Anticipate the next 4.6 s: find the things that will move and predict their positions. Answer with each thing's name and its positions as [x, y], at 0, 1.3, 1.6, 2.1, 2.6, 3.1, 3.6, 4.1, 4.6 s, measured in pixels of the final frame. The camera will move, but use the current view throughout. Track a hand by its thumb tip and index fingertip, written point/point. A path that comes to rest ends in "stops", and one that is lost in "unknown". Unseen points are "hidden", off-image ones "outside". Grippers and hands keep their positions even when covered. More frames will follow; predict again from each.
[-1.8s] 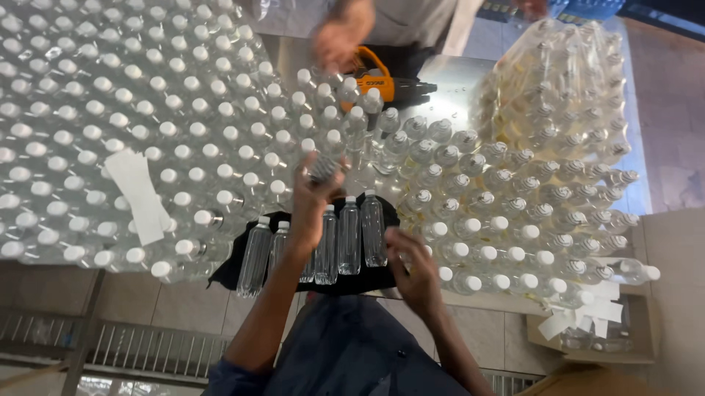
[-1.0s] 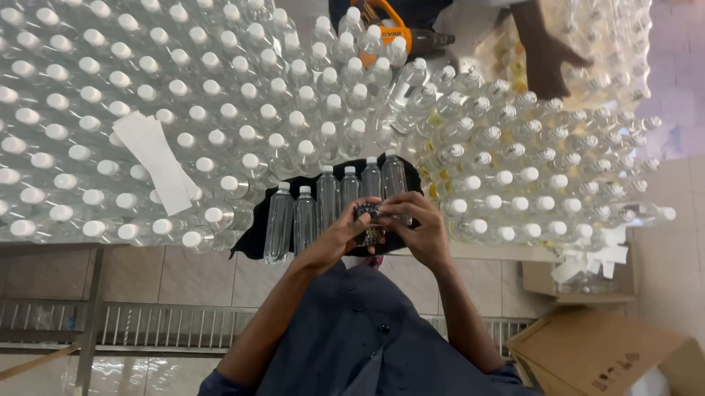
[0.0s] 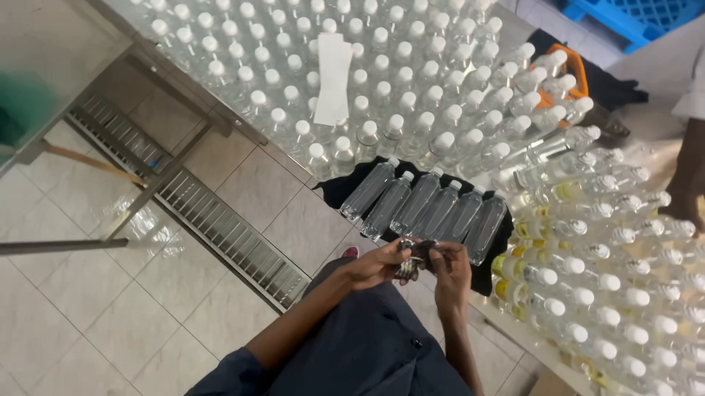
thick bundle of black-printed cap seals: [410, 260] [204, 17] [198, 12] [221, 24] [221, 24] hidden hidden hidden hidden
thin stack of black-printed cap seals: hidden [385, 183] [382, 178] [386, 174] [431, 213] [529, 312] [545, 323] [581, 348] outside
clear plastic cap seal: hidden hidden hidden hidden hidden hidden [597, 371] [620, 395] outside
left hand: [410, 251]/[422, 242] [212, 22]/[202, 10] [208, 9]/outside [232, 17]/outside [432, 194]/[461, 203] [541, 295]/[564, 312] [556, 311]/[559, 319] [601, 374]/[590, 368] outside
right hand: [440, 251]/[442, 246] [391, 185]/[395, 182] [389, 182]/[394, 178] [392, 177]/[397, 175] [439, 217]/[447, 216] [548, 317]/[542, 318] [612, 371]/[610, 364] [605, 384]/[621, 376] outside

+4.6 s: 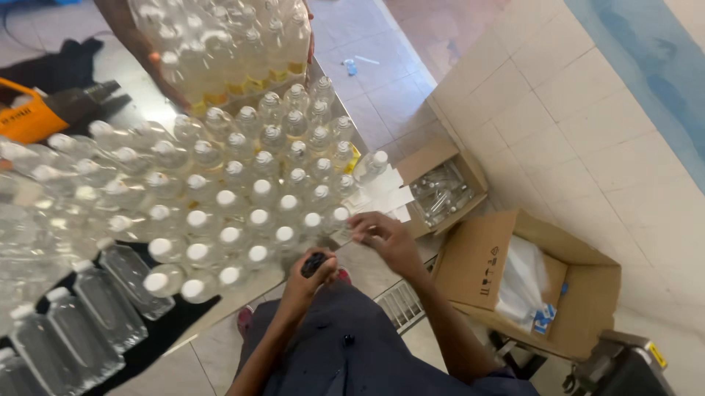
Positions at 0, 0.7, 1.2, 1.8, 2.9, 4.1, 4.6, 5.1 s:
thin stack of black-printed cap seals: [314, 264] [356, 257] [343, 262] [323, 254] [323, 252] [321, 269] [331, 260] [321, 260]
clear plastic cap seal: [344, 233] [389, 242] [362, 235] [341, 218] stops
left hand: [333, 260]/[335, 259] [368, 242]/[373, 235] [352, 242]/[369, 243] [335, 238]/[332, 222] [333, 237]/[333, 225] [329, 253]/[326, 241] [337, 240]/[333, 226] [325, 242]/[324, 228]
right hand: [350, 237]/[352, 232] [390, 234]/[389, 230] [367, 235]/[367, 229] [346, 213]/[347, 209] [343, 222]/[341, 219] [337, 232]/[332, 213] [339, 232]/[330, 215] [344, 232]/[334, 206]

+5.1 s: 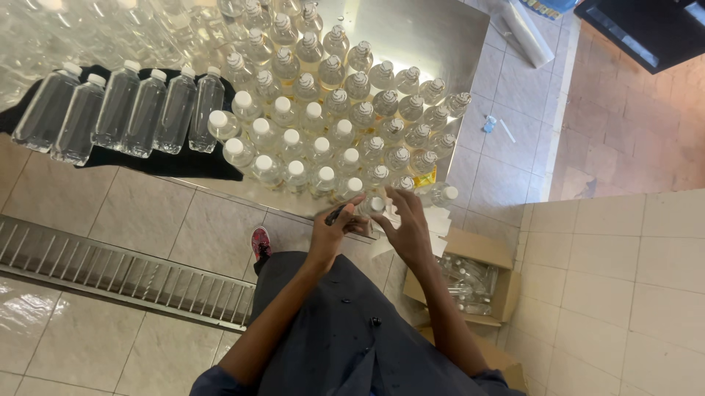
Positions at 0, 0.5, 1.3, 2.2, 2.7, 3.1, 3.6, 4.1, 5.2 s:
thin stack of black-printed cap seals: [335, 216] [311, 227] [285, 212] [319, 197] [334, 196] [336, 197] [320, 200] [281, 212] [257, 184]
left hand: [351, 206]/[361, 197] [294, 202]/[337, 211] [282, 185]/[313, 210] [308, 173]/[337, 179] [330, 173]/[350, 178] [333, 176]/[349, 175] [313, 177]/[341, 184] [273, 180]/[317, 198] [240, 151]/[292, 181]
right hand: [372, 214]/[385, 188] [313, 227]/[317, 217] [349, 183]/[353, 178] [358, 175]/[359, 168] [355, 188]/[358, 177] [352, 193]/[352, 177] [354, 198]/[346, 175] [284, 208]/[283, 197] [315, 151]/[326, 147]

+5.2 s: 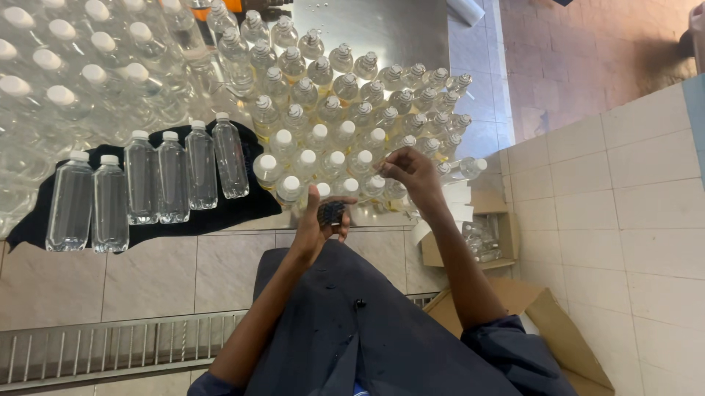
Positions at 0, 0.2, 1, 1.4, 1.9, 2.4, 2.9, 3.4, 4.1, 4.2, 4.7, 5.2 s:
thin stack of black-printed cap seals: [331, 212] [346, 203] [389, 172] [387, 181] [367, 199] [351, 222] [351, 217] [357, 205] [353, 195] [353, 196] [354, 199] [349, 211]
clear plastic cap seal: [378, 167] [381, 170] [422, 165] [413, 163] [412, 168] [372, 170] [370, 163] [372, 168] [377, 181] [379, 178] hidden hidden
left hand: [309, 187]/[356, 200] [337, 183]/[366, 187] [408, 164]/[415, 171] [402, 162]/[406, 170] [378, 182]/[388, 187] [354, 202]/[368, 203] [351, 197]/[366, 198] [359, 187]/[367, 185] [364, 185]/[365, 177] [365, 183]/[366, 175] [365, 186]/[370, 183] [360, 198]/[365, 192]
right hand: [381, 167]/[386, 160] [381, 169]/[387, 163] [421, 167]/[415, 163] [426, 174]/[413, 176] [413, 169]/[415, 167] [376, 174]/[373, 166] [372, 165]/[371, 159] [376, 166]/[375, 165] [376, 188]/[370, 163] [379, 186]/[370, 162] [373, 194]/[361, 172] [368, 198]/[367, 176]

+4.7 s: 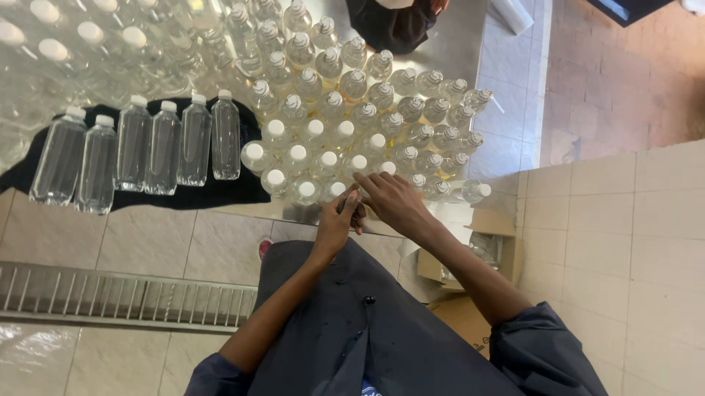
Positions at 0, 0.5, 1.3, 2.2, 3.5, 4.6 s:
thin stack of black-printed cap seals: [343, 205] [335, 216] [350, 215] [347, 240] [241, 219] [275, 255]
left hand: [355, 193]/[363, 190] [347, 205]/[355, 199] [362, 205]/[362, 190] [337, 214]/[363, 214] [220, 207]/[252, 187] [274, 227]/[307, 234]
right hand: [364, 202]/[355, 177] [358, 205]/[362, 182] [366, 206]/[368, 187] [349, 231]/[340, 205] [239, 233]/[253, 219] [282, 239]/[279, 233]

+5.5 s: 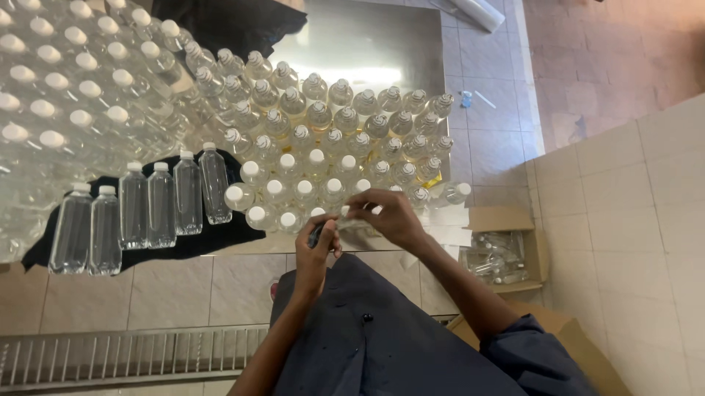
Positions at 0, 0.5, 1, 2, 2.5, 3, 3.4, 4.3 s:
thin stack of black-printed cap seals: [316, 234] [319, 196] [333, 191] [324, 189] [332, 192] [335, 193] [345, 195] [308, 197]
clear plastic cap seal: [348, 217] [350, 171] [355, 176] [345, 171] [352, 178] [353, 180] [354, 188] [358, 188]
left hand: [331, 222]/[339, 219] [332, 184]/[341, 178] [345, 185]/[349, 173] [337, 179]/[338, 174] [344, 183]/[347, 176] [347, 184]/[350, 177] [355, 190]/[356, 183] [321, 190]/[324, 181]
right hand: [347, 216]/[345, 203] [355, 169]/[354, 162] [360, 172]/[362, 170] [351, 170]/[358, 172] [360, 184]/[361, 180] [355, 182]/[363, 181] [359, 192]/[361, 187] [355, 200]/[354, 186]

